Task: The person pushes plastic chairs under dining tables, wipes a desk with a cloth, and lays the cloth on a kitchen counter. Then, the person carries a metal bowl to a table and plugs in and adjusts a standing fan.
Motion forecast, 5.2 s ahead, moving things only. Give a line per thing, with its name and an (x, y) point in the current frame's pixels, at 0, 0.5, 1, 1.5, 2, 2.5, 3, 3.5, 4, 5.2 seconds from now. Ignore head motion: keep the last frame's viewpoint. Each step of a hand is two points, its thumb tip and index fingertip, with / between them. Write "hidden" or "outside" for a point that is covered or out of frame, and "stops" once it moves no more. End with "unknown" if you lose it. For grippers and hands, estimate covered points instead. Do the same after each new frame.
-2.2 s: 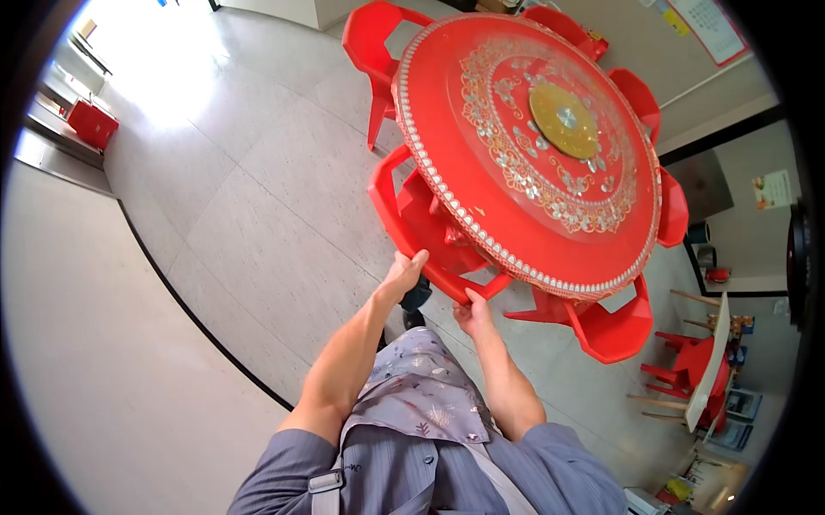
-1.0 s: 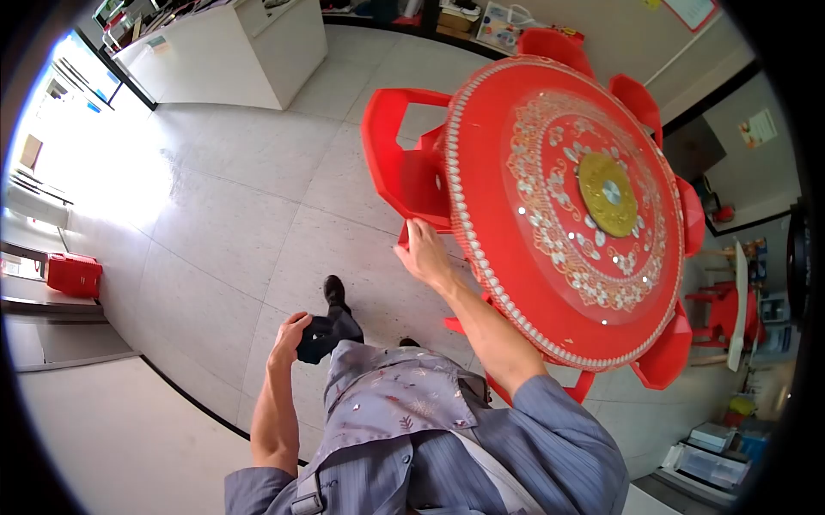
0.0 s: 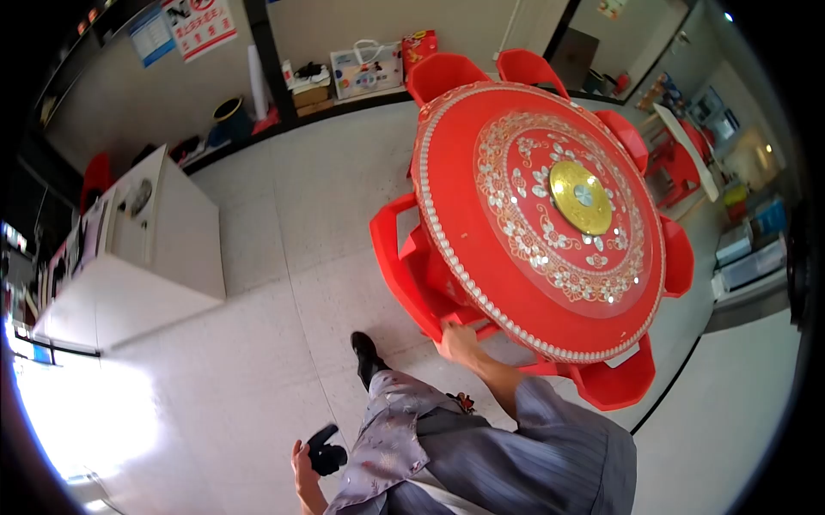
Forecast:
red plastic chair: (415, 273) (416, 272) (406, 255) stops
red plastic chair: (442, 80) (442, 80) (442, 80) (435, 82) (438, 101) (420, 129) (417, 99) (417, 99) (417, 99) (386, 119)
red plastic chair: (530, 71) (530, 71) (530, 71) (530, 71) (530, 71) (530, 71) (530, 71) (522, 71) (506, 77) (493, 79)
dark blue cloth: (326, 453) (259, 323) (272, 199) (260, 171) (288, 123) (298, 94) (337, 64) (380, 41) (444, 39) (469, 58)
left hand: (305, 441)/(302, 436) (248, 310)/(254, 309) (270, 185)/(272, 187) (259, 159)/(262, 162) (282, 114)/(282, 118) (298, 86)/(299, 89) (344, 57)/(346, 60) (385, 37)/(385, 41) (450, 36)/(448, 41) (487, 59)/(488, 67)
right hand: (436, 339)/(447, 328) (441, 349)/(442, 328) (400, 185)/(408, 177) (401, 104)/(409, 101) (409, 112)/(415, 111) (394, 141)/(399, 142) (403, 74)/(413, 76) (489, 64)/(502, 62) (473, 72)/(477, 73) (381, 64)/(375, 71)

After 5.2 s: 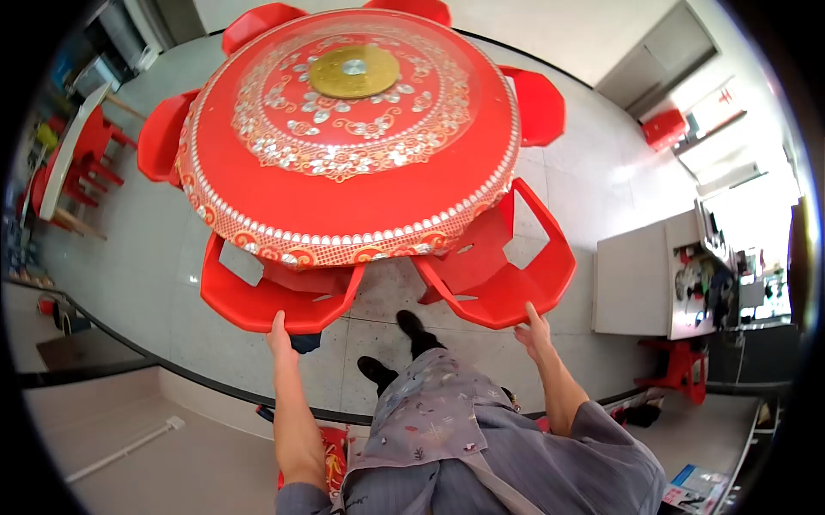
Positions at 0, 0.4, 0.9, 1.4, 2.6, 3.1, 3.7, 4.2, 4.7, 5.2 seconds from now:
red plastic chair: (536, 107) (536, 107) (536, 107) (536, 107) (536, 107) (545, 99) (513, 78) (506, 80) (515, 88) (508, 100)
red plastic chair: (499, 264) (515, 244) (509, 227) (514, 224) (529, 204) stops
red plastic chair: (281, 290) (283, 289) (280, 292) (282, 291) (262, 301) stops
dark blue cloth: (305, 341) (313, 336) (315, 338) (329, 341) (584, 153) (569, 145) (550, 116) (546, 122) (556, 117) (560, 112)
left hand: (281, 311)/(279, 309) (283, 308)/(286, 308) (279, 309)/(285, 308) (298, 313)/(306, 311) (578, 142)/(577, 142) (551, 124)/(559, 135) (538, 104)/(538, 110) (531, 110)/(529, 117) (540, 111)/(536, 114) (544, 108)/(547, 115)
right hand: (527, 306)/(524, 312) (538, 264)/(540, 263) (531, 246)/(539, 241) (535, 242)/(542, 239) (596, 148)/(588, 155) (570, 111)/(571, 117) (549, 75)/(547, 78) (552, 68)/(544, 73) (540, 62)/(538, 71) (485, 23)/(484, 30)

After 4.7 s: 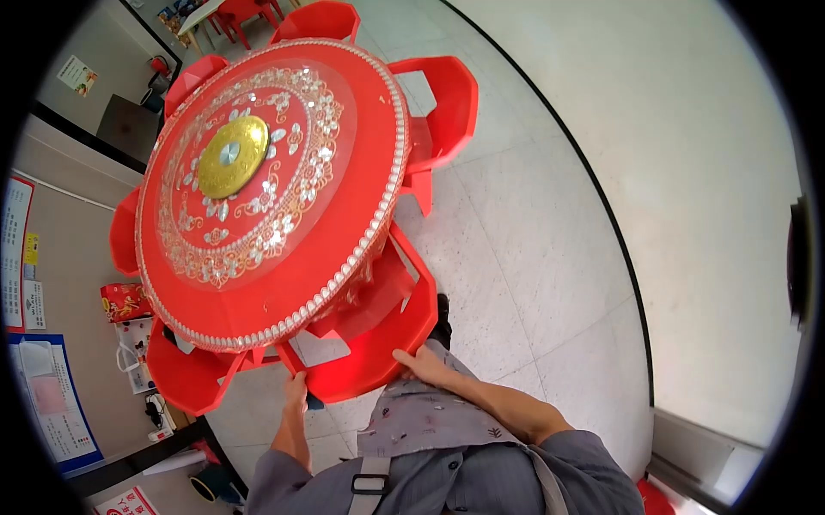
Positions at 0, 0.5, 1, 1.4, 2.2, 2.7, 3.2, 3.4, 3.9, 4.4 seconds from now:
red plastic chair: (436, 118) (436, 118) (441, 97) (446, 83) (452, 128) (452, 128) (452, 128) (452, 128) hidden hidden
dark blue cloth: (313, 400) (324, 407) (408, 275) (454, 226) (502, 202) (487, 259) (494, 332) (478, 378) (467, 469) (368, 509)
left hand: (302, 373)/(307, 369) (307, 379)/(305, 386) (407, 295)/(396, 302) (454, 217)/(441, 223) (516, 196)/(483, 177) (485, 258)/(458, 259) (487, 354)/(467, 351) (460, 402)/(442, 399) (454, 493)/(448, 490) outside
right hand: (397, 353)/(398, 355) (478, 210)/(478, 220) (469, 119)/(468, 125) (470, 103)/(468, 110) (483, 178)/(476, 206) (463, 233)/(465, 241) (450, 325)/(464, 345) (451, 379)/(461, 389) (452, 476)/(453, 470) outside/(365, 511)

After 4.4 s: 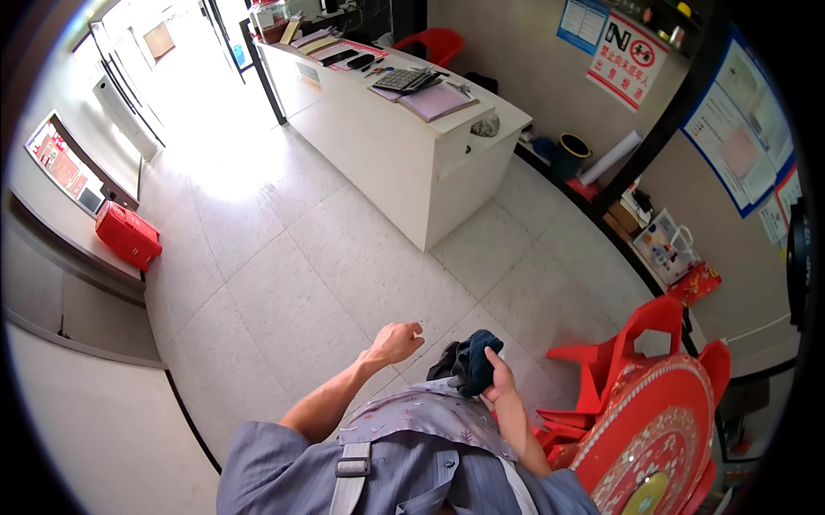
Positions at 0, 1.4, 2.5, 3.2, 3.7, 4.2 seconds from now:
dark blue cloth: (478, 360) (546, 167) (552, 157) (564, 164) (565, 150) (560, 145)
left hand: (421, 339)/(419, 331) (520, 175)/(516, 176) (532, 149)/(525, 150) (532, 114)/(527, 115) (499, 93)/(494, 92) (472, 101)/(470, 104)
right hand: (488, 348)/(477, 345) (543, 160)/(544, 161) (551, 155)/(545, 156) (561, 159)/(563, 164) (561, 145)/(561, 150) (556, 140)/(557, 146)

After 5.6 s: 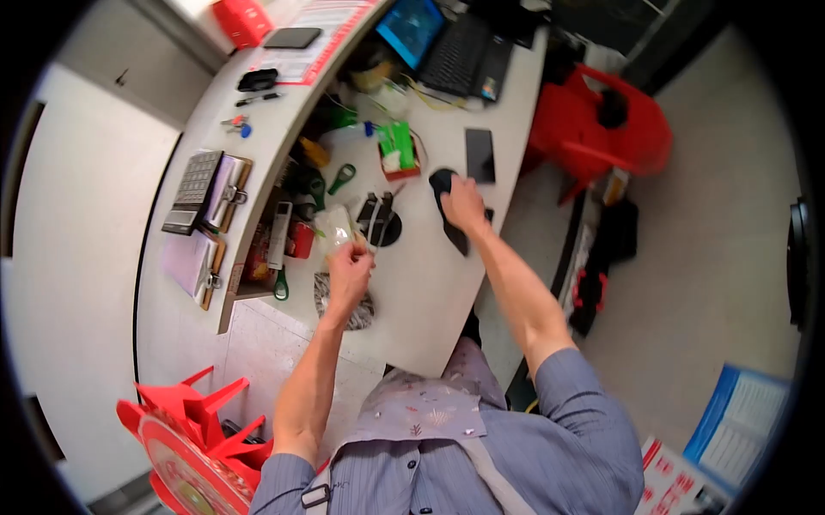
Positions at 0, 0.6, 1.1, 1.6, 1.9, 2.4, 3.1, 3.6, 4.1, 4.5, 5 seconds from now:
dark blue cloth: (447, 200) (513, 230) (516, 151) (443, 160) (458, 254) (477, 168) (422, 356) (399, 415) (374, 377) (339, 362) (258, 363)
white charging cable: (374, 225) (397, 217) (390, 235) (395, 215) (395, 213) (402, 216) (397, 237) (411, 288) (411, 288) (411, 288) hidden
left hand: (371, 255)/(369, 255) (399, 272)/(400, 269) (409, 283)/(410, 282) (406, 258)/(403, 256) (401, 253)/(398, 252) (412, 267)/(409, 265) (410, 285)/(404, 277) (351, 390)/(347, 381) (390, 499)/(393, 500) (368, 480)/(372, 477) (295, 470)/(299, 470)
right hand: (445, 196)/(455, 182) (521, 228)/(511, 215) (521, 152)/(521, 149) (441, 172)/(444, 168) (469, 268)/(465, 258) (486, 171)/(479, 162) (432, 353)/(425, 347) (405, 415)/(394, 408) (391, 383)/(381, 376) (344, 363)/(337, 355) (251, 364)/(252, 354)

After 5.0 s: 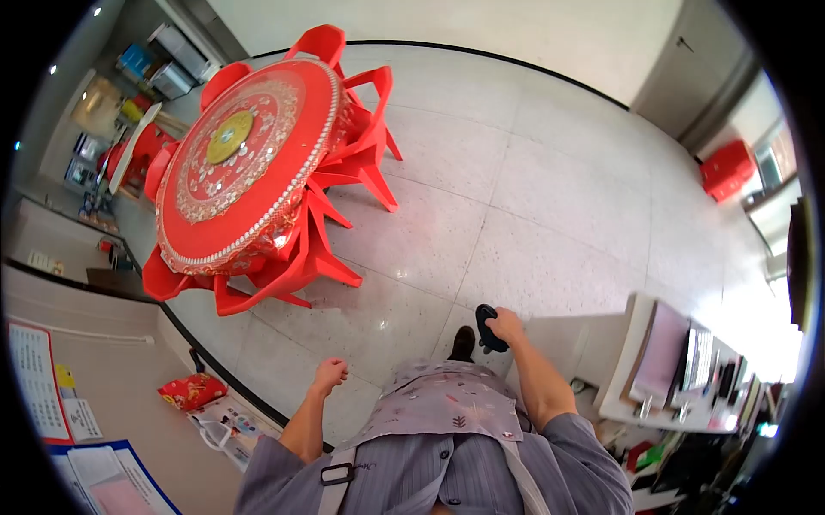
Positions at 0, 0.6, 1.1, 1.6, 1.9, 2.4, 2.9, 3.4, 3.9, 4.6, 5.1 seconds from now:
dark blue cloth: (489, 328) (523, 242) (507, 119) (489, 49) (470, 38) (422, 17) (389, 6) (351, 7) (324, 16) (235, 29) (213, 33)
left hand: (346, 365)/(347, 368) (358, 274)/(357, 278) (444, 95)/(444, 100) (421, 61)/(420, 65) (400, 48)/(399, 52) (380, 18)/(381, 20) (354, 34)/(354, 35) (317, 40)/(318, 40) (270, 41)/(272, 41) (252, 61)/(254, 60) (218, 43)/(220, 44)
right hand: (488, 321)/(495, 316) (520, 229)/(527, 235) (523, 178)/(528, 188) (487, 43)/(491, 48) (465, 33)/(470, 37) (460, 29)/(464, 33) (386, 4)/(389, 5) (347, 7)/(350, 8) (323, 15)/(326, 16) (235, 26)/(234, 27) (211, 33)/(210, 35)

